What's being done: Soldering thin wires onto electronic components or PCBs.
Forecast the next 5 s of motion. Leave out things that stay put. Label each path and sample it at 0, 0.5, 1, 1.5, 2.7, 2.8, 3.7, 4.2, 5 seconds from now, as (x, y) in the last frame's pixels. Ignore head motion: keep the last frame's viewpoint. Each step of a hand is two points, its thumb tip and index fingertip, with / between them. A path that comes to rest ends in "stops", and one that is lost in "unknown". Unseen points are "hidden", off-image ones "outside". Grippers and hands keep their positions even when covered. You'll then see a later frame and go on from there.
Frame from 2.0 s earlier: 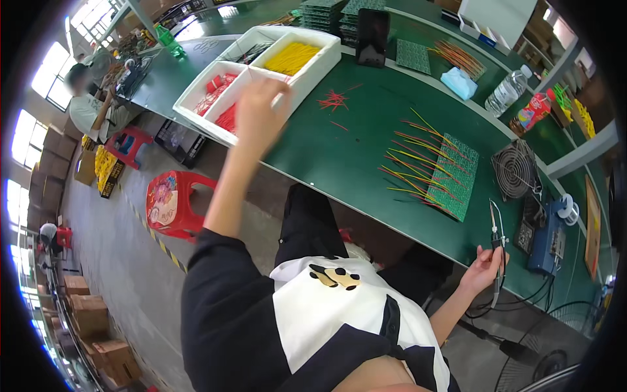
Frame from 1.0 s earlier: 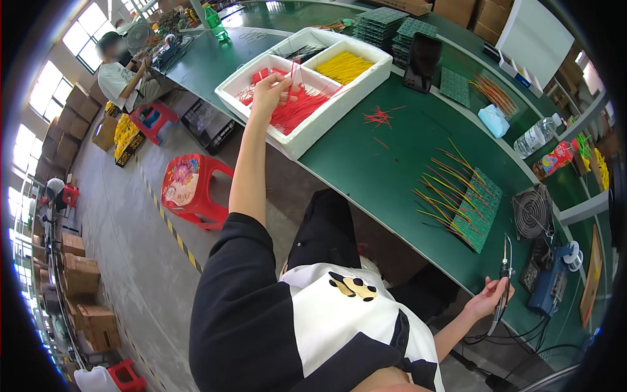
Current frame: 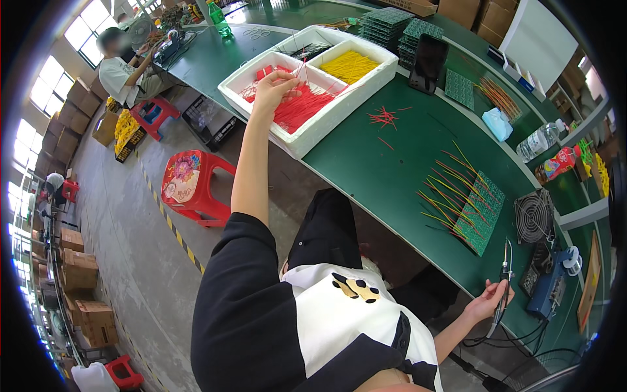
soldering iron with solder feed tube: (505, 279) (504, 279) (504, 278) (505, 278) (516, 277) (515, 278) (512, 277) (517, 279) (517, 277)
small bunch of red wires: (296, 75) (296, 73) (371, 107) (417, 140) (477, 164) (474, 148) (468, 151) (466, 165) (466, 166)
left hand: (296, 79)/(294, 79) (295, 80)/(293, 77) (371, 92)/(374, 90) (414, 151)/(414, 158) (471, 167)/(470, 169) (468, 157)/(469, 157) (463, 156)/(461, 158) (462, 174)/(460, 174) (462, 178)/(463, 179)
right hand: (506, 282)/(503, 285) (504, 282)/(502, 285) (503, 279)/(501, 282) (504, 280)/(502, 282) (517, 272)/(513, 276) (517, 272)/(512, 276) (513, 271)/(509, 274) (519, 277)/(515, 279) (517, 275)/(514, 278)

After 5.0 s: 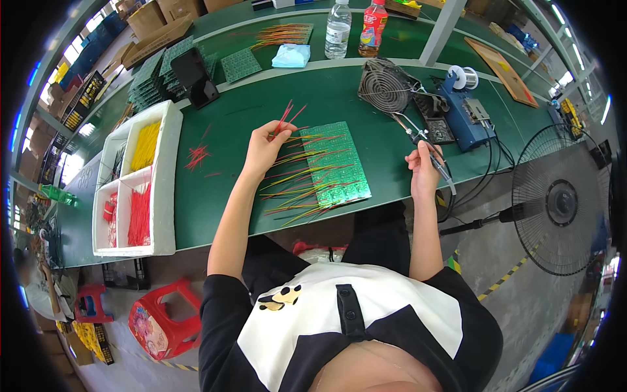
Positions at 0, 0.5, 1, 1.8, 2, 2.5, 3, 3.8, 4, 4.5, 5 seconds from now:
soldering iron with solder feed tube: (424, 143) (418, 144) (418, 146) (420, 148) (423, 148) (422, 148) (429, 143) (425, 141) (426, 142) (437, 146) (429, 143)
small bunch of red wires: (285, 120) (282, 120) (278, 119) (282, 120) (285, 123) (297, 132) (293, 122) (294, 125) stops
right hand: (422, 142)/(422, 147) (416, 143)/(417, 147) (414, 143)/(416, 148) (414, 144)/(416, 149) (417, 144)/(420, 148) (417, 144)/(420, 149) (423, 142)/(425, 146) (423, 141)/(425, 146) (425, 143)/(426, 147) (442, 146)/(432, 153) (428, 144)/(428, 147)

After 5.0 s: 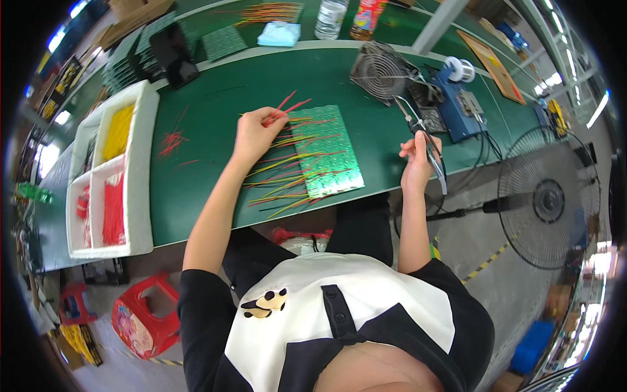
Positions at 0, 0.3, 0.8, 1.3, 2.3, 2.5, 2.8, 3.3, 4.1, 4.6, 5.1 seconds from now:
soldering iron with solder feed tube: (421, 132) (389, 127) (360, 134) (355, 136) (355, 136) (355, 136) (357, 134) (356, 134) (410, 134) stops
right hand: (421, 134)/(420, 137) (389, 128)/(390, 131) (357, 136)/(363, 137) (351, 137)/(358, 139) (352, 137)/(358, 138) (353, 137)/(359, 139) (356, 135)/(362, 137) (354, 135)/(360, 138) (410, 133)/(410, 139) stops

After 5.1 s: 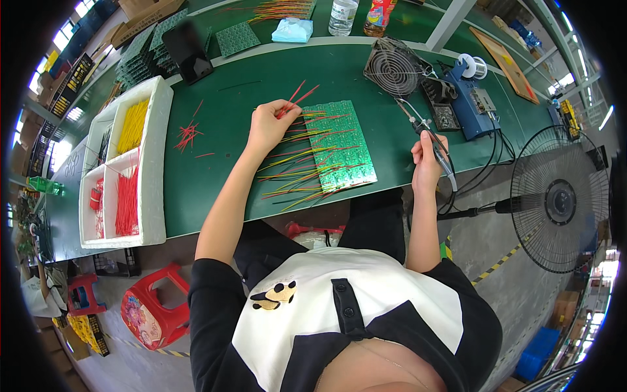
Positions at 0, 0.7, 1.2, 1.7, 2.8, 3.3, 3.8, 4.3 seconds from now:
small bunch of red wires: (293, 101) (284, 85) (294, 103) (299, 106) (309, 68) (326, 74) (294, 89) (288, 93)
green circuit board with red and yellow wires: (339, 146) (339, 146) (339, 146) (339, 146) (333, 136) (333, 131) stops
left hand: (296, 110)/(295, 109) (290, 100)/(290, 105) (294, 116)/(291, 114) (298, 115)/(294, 112) (305, 76)/(302, 73) (317, 78)/(313, 76) (292, 98)/(286, 94) (286, 101)/(285, 93)

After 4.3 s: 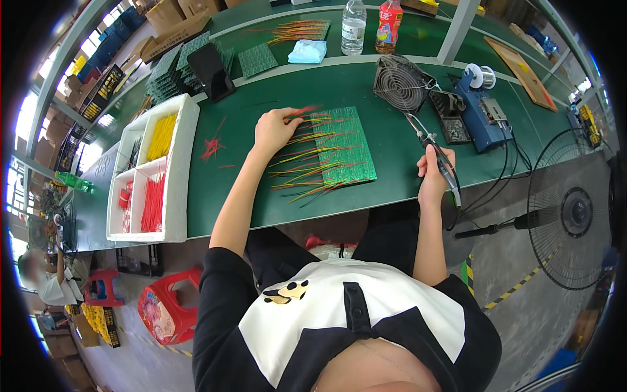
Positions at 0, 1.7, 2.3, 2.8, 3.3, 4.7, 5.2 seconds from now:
soldering iron with solder feed tube: (431, 146) (431, 146) (430, 144) (432, 147) (434, 144) (380, 143) (377, 144)
small bunch of red wires: (301, 112) (332, 123) (288, 88) (284, 112) (291, 116) (313, 125) (313, 125)
left hand: (299, 119)/(298, 112) (316, 126)/(329, 115) (288, 101)/(288, 104) (295, 127)/(296, 128) (296, 130)/(296, 133) (306, 134)/(306, 129) (306, 133)/(307, 128)
right hand: (431, 145)/(432, 152) (430, 146)/(432, 151) (429, 145)/(432, 149) (431, 146)/(433, 152) (435, 143)/(434, 148) (379, 144)/(383, 148) (372, 145)/(379, 149)

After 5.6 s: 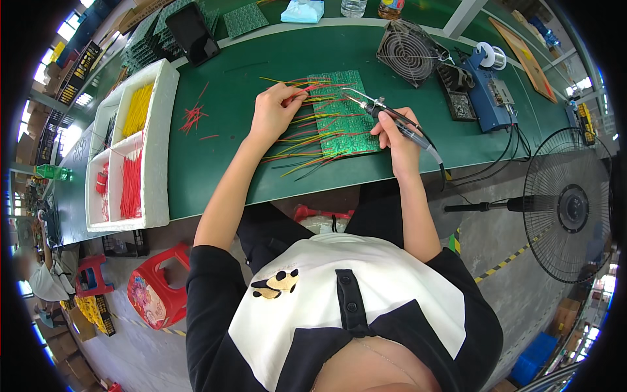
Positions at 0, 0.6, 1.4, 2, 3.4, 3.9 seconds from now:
soldering iron with solder feed tube: (385, 113) (429, 118) (433, 120) (435, 120) (403, 130) (392, 132)
small bunch of red wires: (310, 88) (309, 89) (271, 68) (290, 79) (301, 112) (301, 114)
left hand: (302, 99)/(302, 93) (302, 97)/(301, 93) (263, 78)/(260, 81) (284, 87)/(283, 87) (306, 115)/(306, 112) (307, 115)/(306, 112)
right hand: (382, 114)/(387, 119) (431, 119)/(429, 124) (434, 119)/(433, 125) (435, 119)/(433, 124) (403, 132)/(405, 135) (392, 133)/(396, 136)

